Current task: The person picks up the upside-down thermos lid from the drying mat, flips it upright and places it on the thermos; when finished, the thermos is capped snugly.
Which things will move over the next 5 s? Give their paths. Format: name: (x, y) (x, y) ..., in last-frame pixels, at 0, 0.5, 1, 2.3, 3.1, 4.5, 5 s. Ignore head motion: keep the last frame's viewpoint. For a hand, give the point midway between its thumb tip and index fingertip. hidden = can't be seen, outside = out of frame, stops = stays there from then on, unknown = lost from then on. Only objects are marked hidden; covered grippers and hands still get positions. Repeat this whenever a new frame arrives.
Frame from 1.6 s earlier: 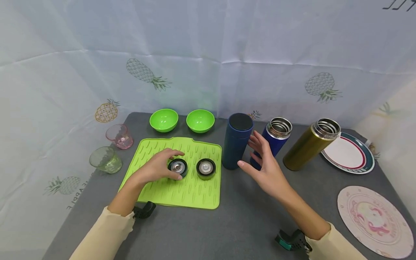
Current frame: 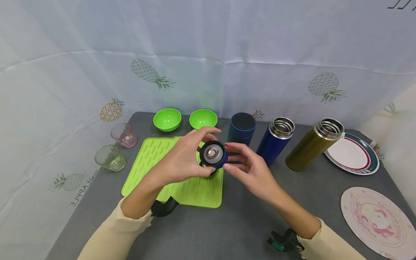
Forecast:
blue thermos lid with black top: (214, 155) (218, 148) (221, 148) (224, 144) (227, 143) (237, 139) (254, 128)
left hand: (217, 152) (220, 144) (224, 146) (227, 147) (226, 145) (234, 148) (254, 136)
right hand: (224, 156) (227, 151) (231, 150) (232, 150) (238, 148) (250, 144) (269, 131)

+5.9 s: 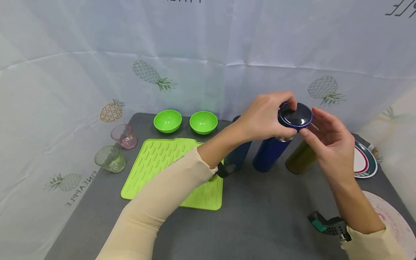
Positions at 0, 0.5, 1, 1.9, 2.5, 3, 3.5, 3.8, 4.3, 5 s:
blue thermos lid with black top: (295, 116) (292, 116) (287, 117) (287, 131) (288, 143) (288, 148) (286, 151) (286, 151) (285, 150) (285, 148)
glossy blue thermos: (270, 151) (270, 151) (271, 151) (279, 158) (278, 169) (279, 172) (278, 173) (277, 172) (275, 171) (274, 168)
left hand: (297, 121) (294, 119) (289, 121) (290, 135) (289, 149) (290, 154) (287, 157) (287, 157) (290, 155) (293, 152)
right hand: (310, 121) (294, 131) (283, 137) (286, 145) (289, 155) (289, 158) (288, 158) (288, 158) (287, 157) (286, 154)

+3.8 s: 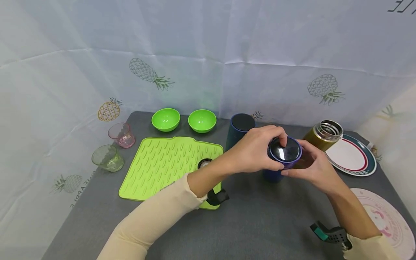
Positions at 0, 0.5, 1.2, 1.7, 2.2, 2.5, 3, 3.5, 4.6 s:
blue thermos lid with black top: (285, 152) (284, 150) (284, 148) (281, 151) (281, 148) (279, 147) stops
right hand: (287, 158) (285, 157) (284, 154) (282, 156) (283, 155) (281, 158) (280, 157) stops

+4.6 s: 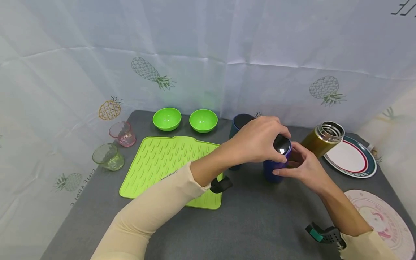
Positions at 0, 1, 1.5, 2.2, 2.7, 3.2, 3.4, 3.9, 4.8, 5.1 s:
left hand: (290, 151) (294, 155) (290, 160) (290, 157) (289, 156) (285, 159) (283, 161) (285, 155) (292, 156) (291, 160)

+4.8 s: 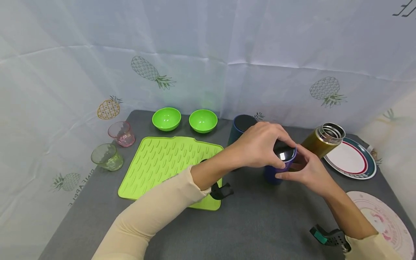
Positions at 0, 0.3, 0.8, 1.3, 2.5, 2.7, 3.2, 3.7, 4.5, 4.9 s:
blue thermos lid with black top: (284, 152) (283, 154) (282, 152) (281, 154) (281, 154) (281, 154) (279, 156) (280, 155) (282, 147) (285, 130)
glossy blue thermos: (273, 173) (272, 174) (272, 174) (272, 174) (272, 176) (271, 176) (271, 176) (271, 175) (270, 171) (272, 147)
left hand: (293, 157) (291, 161) (291, 158) (290, 161) (289, 162) (290, 161) (289, 163) (289, 162) (291, 151) (268, 142)
right hand: (282, 159) (281, 161) (281, 161) (281, 159) (280, 163) (280, 162) (279, 162) (280, 161) (281, 155) (280, 141)

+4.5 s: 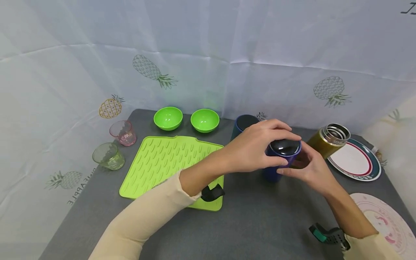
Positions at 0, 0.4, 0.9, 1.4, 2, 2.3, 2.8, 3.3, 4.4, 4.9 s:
blue thermos lid with black top: (285, 147) (288, 130) (288, 128) (289, 126) (285, 126) stops
glossy blue thermos: (273, 172) (272, 149) (274, 148) (274, 147) (271, 147) (275, 144) stops
gold thermos lid with black rim: (209, 170) (209, 170) (209, 170) (209, 170) (209, 170) (209, 170) (209, 170) (210, 169) (229, 165) (239, 157)
left hand: (295, 152) (271, 143) (221, 134) (213, 144) (209, 149) (209, 153) (212, 163) (210, 170) (230, 165) (241, 157)
right hand: (284, 156) (283, 142) (282, 139) (284, 138) (281, 137) (282, 141) (287, 162) (273, 173) (256, 166) (259, 155)

